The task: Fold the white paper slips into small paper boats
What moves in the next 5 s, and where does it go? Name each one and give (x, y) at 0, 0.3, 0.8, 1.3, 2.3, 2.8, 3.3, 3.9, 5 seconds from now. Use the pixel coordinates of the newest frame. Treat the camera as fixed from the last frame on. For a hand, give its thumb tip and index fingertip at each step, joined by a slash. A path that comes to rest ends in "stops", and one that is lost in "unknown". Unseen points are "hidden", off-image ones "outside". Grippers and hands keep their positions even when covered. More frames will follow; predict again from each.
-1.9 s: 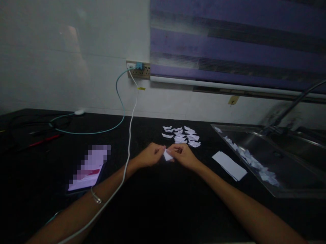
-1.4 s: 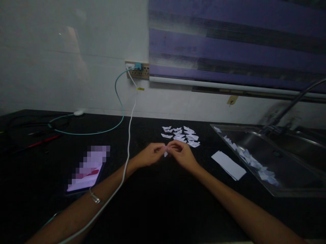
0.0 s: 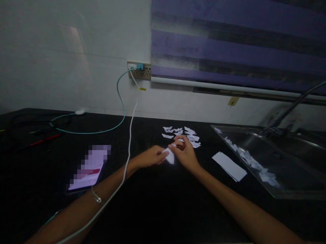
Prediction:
folded white paper slip: (169, 155) (166, 140) (164, 140) (164, 139) (167, 142) (168, 142) (170, 139) stops
left hand: (171, 152)/(162, 164) (167, 143)/(165, 152) (168, 144)/(165, 152) (165, 139)/(164, 151) (168, 142)/(167, 144) (168, 142)/(170, 141) (168, 140)/(168, 138) (168, 140)/(169, 139) (167, 142)/(167, 142)
right hand: (170, 145)/(174, 140) (169, 148)/(168, 137) (166, 155)/(163, 140) (166, 155)/(162, 141) (171, 142)/(168, 142) (172, 141)/(171, 141) (173, 141)/(171, 139) (175, 139)/(172, 140) (174, 141)/(174, 141)

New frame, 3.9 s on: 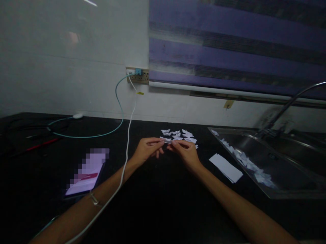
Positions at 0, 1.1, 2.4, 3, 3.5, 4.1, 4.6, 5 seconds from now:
folded white paper slip: (168, 142) (168, 142) (166, 144) (166, 146) (165, 151) (165, 149) (163, 157) (162, 156)
left hand: (165, 143)/(166, 142) (165, 144)/(164, 145) (165, 144)/(162, 154) (165, 147)/(160, 156) (165, 144)/(162, 155) (165, 148)/(163, 155) (168, 158)/(165, 162) (168, 163)/(166, 159)
right hand: (172, 142)/(170, 143) (171, 144)/(172, 144) (168, 147)/(170, 143) (168, 149)/(168, 148) (167, 152)/(164, 150) (170, 147)/(168, 149) (169, 159)/(167, 159) (169, 157)/(167, 158)

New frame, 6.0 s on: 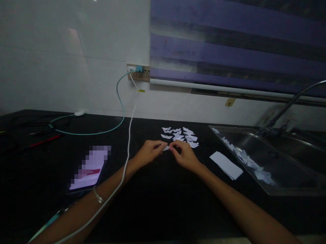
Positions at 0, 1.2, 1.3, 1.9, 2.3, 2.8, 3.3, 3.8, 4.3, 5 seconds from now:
folded white paper slip: (166, 148) (167, 144) (168, 147) (167, 151) (168, 152) (167, 153) (166, 147) (168, 149) (167, 155) (167, 155)
left hand: (166, 143)/(166, 148) (166, 144)/(167, 151) (165, 149)/(165, 152) (164, 153)/(165, 153) (164, 154)/(166, 154) (170, 150)/(171, 156) (168, 146)/(166, 152) (166, 149)/(166, 152) (167, 150)/(166, 156) (165, 154)/(163, 158)

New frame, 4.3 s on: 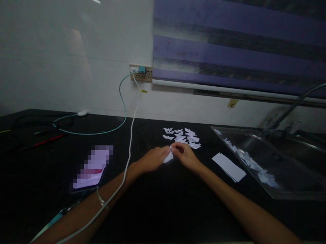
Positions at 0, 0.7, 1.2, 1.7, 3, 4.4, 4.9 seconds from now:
folded white paper slip: (169, 156) (169, 156) (170, 150) (170, 150) (167, 153) (167, 150) (168, 148)
left hand: (169, 151)/(168, 157) (167, 155)/(164, 158) (166, 152)/(164, 154) (166, 149)/(165, 152) (171, 148)/(169, 157) (168, 143)/(164, 154) (170, 148)/(164, 158)
right hand: (170, 148)/(170, 151) (170, 149)/(170, 151) (168, 150)/(171, 150) (174, 149)/(175, 155) (170, 152)/(168, 148) (170, 149)/(169, 145) (171, 149)/(171, 143)

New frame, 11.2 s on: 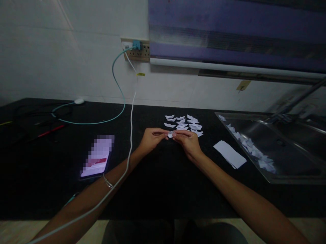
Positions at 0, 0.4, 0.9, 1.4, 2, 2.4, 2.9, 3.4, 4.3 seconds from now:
folded white paper slip: (170, 135) (172, 135) (171, 135) (168, 135) (168, 136) (168, 142) (168, 146) (167, 147) hidden
left hand: (170, 135)/(170, 133) (170, 135)/(170, 133) (169, 133)/(170, 131) (169, 135)/(166, 146) (167, 129)/(166, 145) (171, 141)/(169, 143) (169, 143)/(168, 146) (166, 145)/(167, 144) (171, 136)/(163, 151)
right hand: (173, 135)/(174, 132) (170, 136)/(172, 133) (173, 137)/(174, 136) (173, 135)/(172, 132) (171, 138)/(168, 140) (167, 143)/(166, 144) (170, 146)/(171, 149) (169, 144)/(170, 148) (169, 140)/(170, 144)

